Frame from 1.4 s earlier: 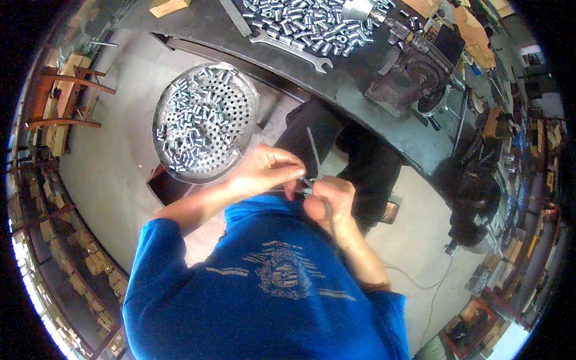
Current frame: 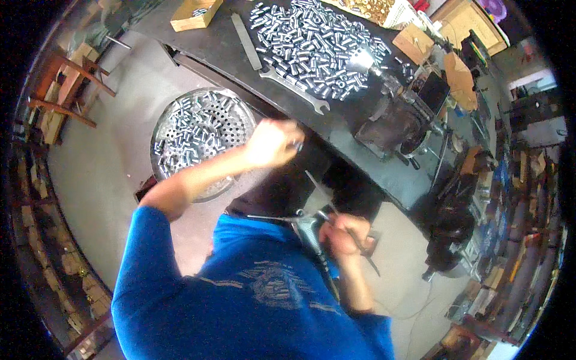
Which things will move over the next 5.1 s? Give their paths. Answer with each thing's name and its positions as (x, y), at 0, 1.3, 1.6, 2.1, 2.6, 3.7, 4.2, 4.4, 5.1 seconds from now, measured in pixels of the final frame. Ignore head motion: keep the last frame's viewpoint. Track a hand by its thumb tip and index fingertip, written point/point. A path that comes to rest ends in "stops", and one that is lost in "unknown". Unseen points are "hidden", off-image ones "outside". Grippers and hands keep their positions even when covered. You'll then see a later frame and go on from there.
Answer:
thin metal hand file: (341, 220) (369, 313) (373, 328) (379, 348) hidden hidden hidden (405, 327) (305, 220)
small silver metal sleeve: hidden hidden hidden hidden hidden hidden (212, 163) (220, 167) (272, 201)
small silver metal sleeve: hidden hidden hidden hidden hidden hidden hidden (228, 178) (286, 212)
left hand: (294, 146)/(299, 137) (220, 155)/(219, 147) (217, 154)/(215, 152) (209, 156)/(208, 155) (207, 160)/(208, 158) (208, 164)/(208, 164) (215, 167)/(215, 164) (222, 155)/(224, 159) (270, 189)/(272, 200)
right hand: (325, 226)/(337, 236) (371, 311)/(365, 315) (336, 312)/(334, 314) (378, 352)/(370, 356) (318, 310)/(314, 312) (319, 311)/(316, 313) (355, 346)/(353, 345) (405, 323)/(398, 323) (283, 232)/(305, 236)

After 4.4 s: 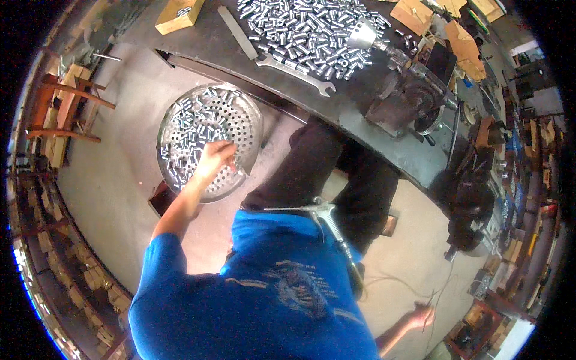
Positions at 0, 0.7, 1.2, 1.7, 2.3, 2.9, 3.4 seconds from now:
thin metal hand file: (428, 310) (324, 211) (324, 207) (343, 208) (330, 221) (362, 220) (356, 207)
small silver metal sleeve: (232, 162) (289, 193) (305, 202) (302, 189) (290, 176) (318, 94) hidden
small silver metal sleeve: (242, 172) (305, 204) (312, 207) (310, 208) (309, 224) (340, 217) hidden
left hand: (233, 149)/(235, 153) (285, 181)/(289, 192) (307, 192)/(307, 194) (308, 197)/(308, 187) (282, 176)/(291, 169) (310, 96)/(317, 85) (321, 164)/(324, 161)
right hand: (428, 307)/(421, 307) (303, 225)/(326, 226) (306, 215)/(325, 224) (321, 209)/(330, 221) (319, 234)/(334, 241) (348, 226)/(360, 237) (336, 211)/(347, 217)

